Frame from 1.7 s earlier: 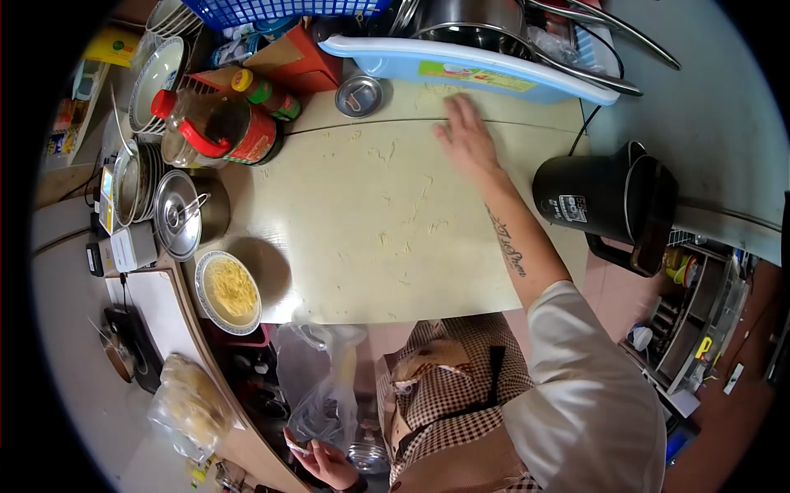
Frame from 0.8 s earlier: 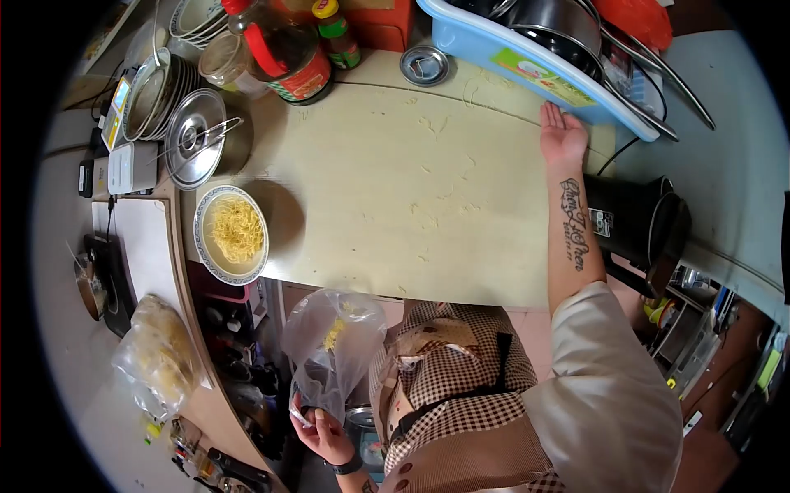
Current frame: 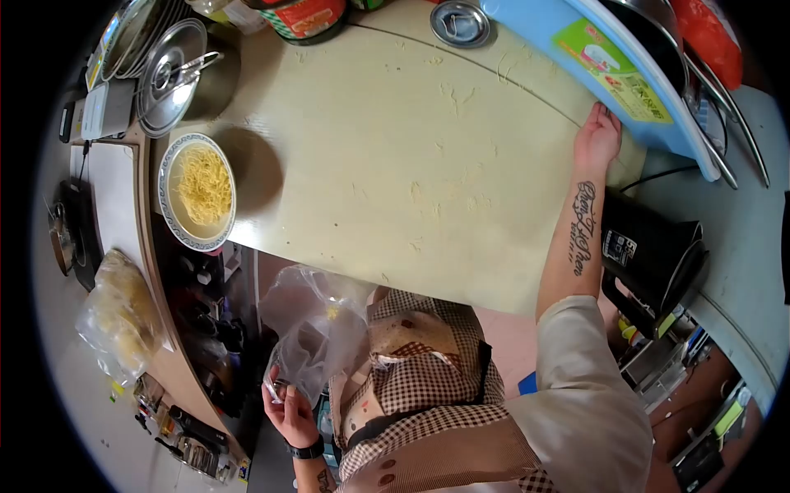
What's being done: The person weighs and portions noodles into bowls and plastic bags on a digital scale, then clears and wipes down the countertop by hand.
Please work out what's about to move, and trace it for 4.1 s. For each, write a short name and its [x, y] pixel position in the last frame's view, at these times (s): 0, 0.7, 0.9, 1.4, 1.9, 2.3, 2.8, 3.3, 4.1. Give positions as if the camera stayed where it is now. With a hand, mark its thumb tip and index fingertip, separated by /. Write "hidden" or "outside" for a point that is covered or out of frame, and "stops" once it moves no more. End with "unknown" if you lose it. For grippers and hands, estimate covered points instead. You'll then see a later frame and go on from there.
small clear plastic bag: [314, 330] [299, 322] [299, 323] [301, 321] [308, 319] [309, 321] [305, 316] [302, 321] [304, 322]
small round metal lid: [460, 25] [460, 25] [460, 25] [460, 25] [460, 25] [460, 25] [460, 25] [460, 25] [402, 49]
left hand: [290, 386]/[276, 365] [289, 388]/[271, 368] [291, 386]/[273, 367] [295, 375]/[280, 356] [299, 375]/[287, 358] [296, 369]/[291, 354] [295, 373]/[292, 361] [303, 375]/[301, 363] [301, 386]/[300, 372]
right hand: [599, 111]/[610, 99] [591, 97]/[593, 93] [563, 86]/[574, 79] [553, 89]/[561, 70] [519, 56]/[562, 53] [529, 62]/[539, 50] [502, 76]/[502, 62] [451, 122]/[446, 85] [418, 39]/[425, 38]

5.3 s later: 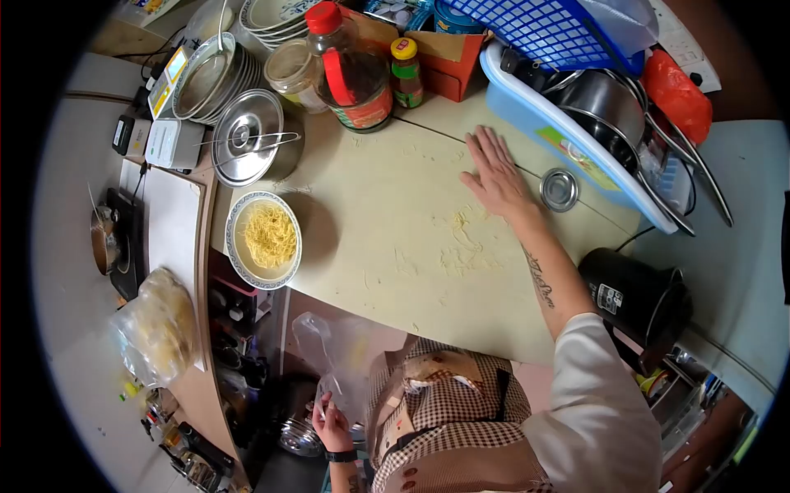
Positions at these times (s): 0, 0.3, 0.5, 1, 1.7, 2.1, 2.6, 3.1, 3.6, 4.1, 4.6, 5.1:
small clear plastic bag: [333, 355] [343, 352] [352, 353] [362, 359] [366, 360] [367, 364] [360, 362] [358, 357] [362, 359] [354, 359] [350, 360] [343, 365]
left hand: [332, 403]/[330, 393] [338, 400]/[338, 392] [344, 400]/[344, 392] [353, 409]/[353, 400] [359, 413]/[358, 406] [366, 414]/[366, 408] [361, 412]/[361, 405] [362, 410]/[363, 403] [356, 413]/[357, 406] [357, 415]/[358, 407] [352, 412]/[352, 404] [334, 415]/[335, 407]
right hand: [463, 174]/[469, 137] [471, 228]/[473, 182] [447, 244]/[448, 200] [399, 220]/[380, 184] [296, 200]/[273, 192] [325, 231]/[309, 225] [333, 202]/[318, 180] [304, 159]/[318, 128] [336, 230]/[312, 209] [389, 219]/[363, 182] [450, 251]/[461, 210] [402, 335]/[409, 294]

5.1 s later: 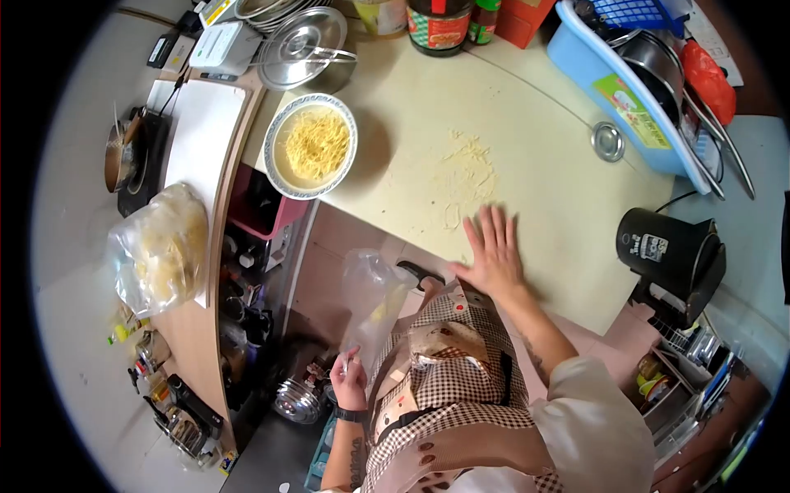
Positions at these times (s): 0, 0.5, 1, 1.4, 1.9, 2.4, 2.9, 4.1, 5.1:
white bowl with blue patterned rim: [311, 145] [311, 145] [312, 147] [359, 240] [377, 295] [380, 271] [382, 252] [372, 246] [305, 222]
small clear plastic bag: [374, 299] [368, 306] [372, 282] [373, 313] [374, 241] hidden hidden hidden hidden
left hand: [357, 359]/[358, 350] [330, 331]/[333, 317] [324, 265]/[317, 248] [336, 281]/[346, 258] [356, 327]/[357, 313] [366, 304]/[366, 293] [369, 280]/[369, 268] [360, 281]/[359, 266] [303, 249]/[300, 237]
right hand: [451, 264]/[466, 217] [382, 216]/[375, 179] [347, 148]/[355, 155] [402, 235]/[406, 240] [460, 182]/[480, 130] [406, 203]/[395, 175] [379, 208]/[369, 190] [393, 166]/[397, 127] [296, 230]/[280, 198]

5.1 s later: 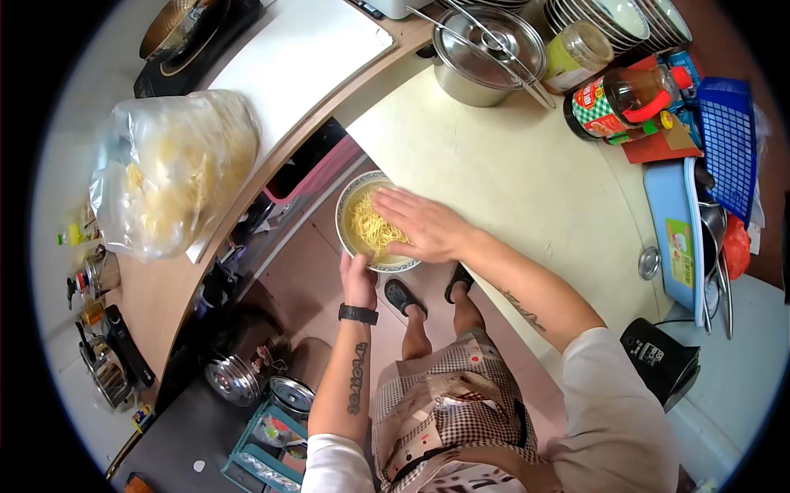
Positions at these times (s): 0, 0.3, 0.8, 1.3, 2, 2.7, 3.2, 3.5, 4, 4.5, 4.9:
white bowl with blue patterned rim: [377, 222] [393, 231] [422, 276] [439, 291] [445, 307] [451, 314] [446, 319] [423, 347] [479, 354] [358, 389] [391, 384]
small clear plastic bag: hidden hidden hidden hidden hidden hidden hidden [452, 292] [366, 427] [350, 432] [385, 473]
left hand: [368, 254]/[364, 236] [374, 261]/[370, 241] [394, 303]/[395, 285] [413, 315]/[411, 300] [417, 327]/[418, 315] [421, 334]/[421, 320] [417, 343]/[416, 322] [388, 375]/[393, 349] [337, 430]/[328, 402] [435, 455]/[416, 416] [313, 461]/[324, 417]
right hand: [388, 235]/[378, 186] [421, 169]/[429, 126] [620, 206]/[640, 196] [466, 298]/[474, 248] [537, 297]/[560, 264] [613, 300]/[632, 291] [478, 351]/[463, 327] [488, 351]/[487, 325] [526, 385]/[512, 341] [398, 404]/[389, 369] [419, 402]/[394, 369]

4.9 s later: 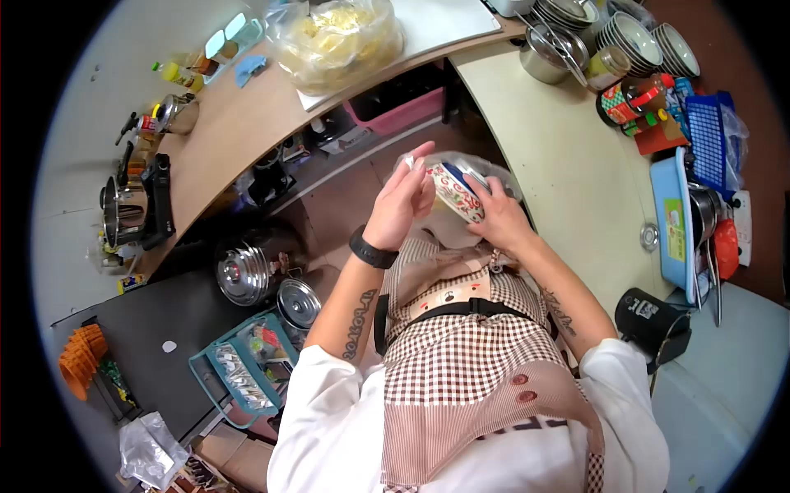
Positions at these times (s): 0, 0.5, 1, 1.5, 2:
white bowl with blue patterned rim: [458, 195] [547, 193] [609, 166] stops
small clear plastic bag: [454, 219] [465, 194] [501, 206] [538, 263] [542, 400]
left hand: [420, 161]/[434, 147] [438, 180]/[446, 160] [469, 195]/[471, 184] [508, 292]/[515, 279] [530, 412]/[535, 407]
right hand: [471, 225]/[468, 176] [577, 216]/[563, 199] [613, 190]/[606, 187] [633, 315]/[618, 281] [574, 454]/[586, 430]

